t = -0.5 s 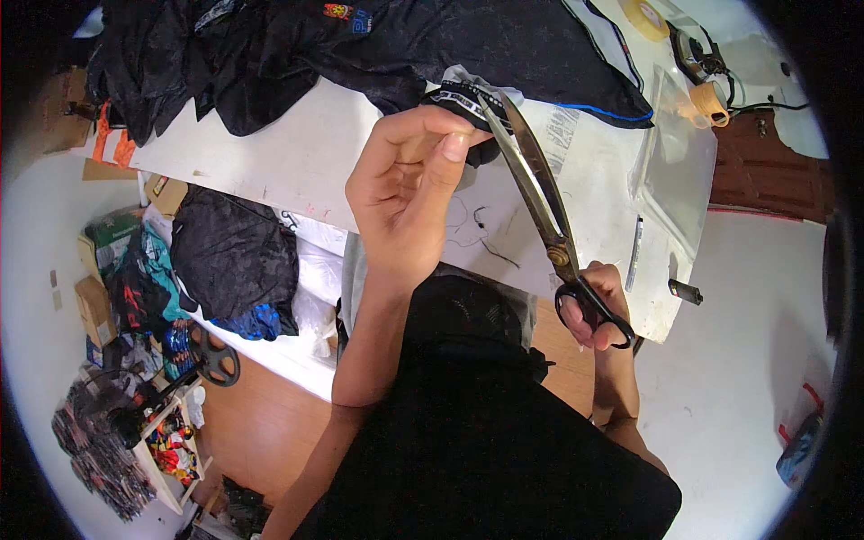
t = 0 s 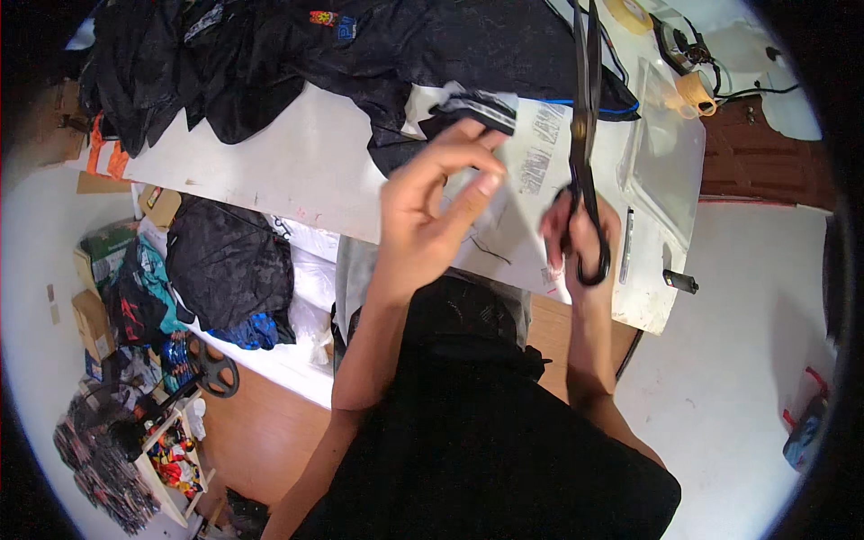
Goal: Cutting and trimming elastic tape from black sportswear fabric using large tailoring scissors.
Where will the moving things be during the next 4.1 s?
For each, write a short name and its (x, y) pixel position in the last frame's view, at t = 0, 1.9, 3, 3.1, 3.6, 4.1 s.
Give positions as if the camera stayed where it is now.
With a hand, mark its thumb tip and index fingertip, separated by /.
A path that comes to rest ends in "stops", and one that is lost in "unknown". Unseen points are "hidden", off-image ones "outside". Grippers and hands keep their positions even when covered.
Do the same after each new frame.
large tailoring scissors: (583, 148) (630, 131) (636, 64) (626, 57) (431, 41) (409, 59)
black sportswear garment with blue piping: (456, 51) (477, 35) (462, 34) (459, 27) stops
left hand: (497, 177)/(497, 165) (529, 205)/(523, 193) (517, 259)/(532, 228) (497, 247)/(513, 211) (326, 222)/(292, 200) (359, 171)/(324, 153)
right hand: (582, 214)/(561, 220) (578, 203)/(606, 204) (603, 73)/(609, 92) (584, 77)/(592, 99) (413, 77)/(438, 77) (402, 97)/(429, 86)

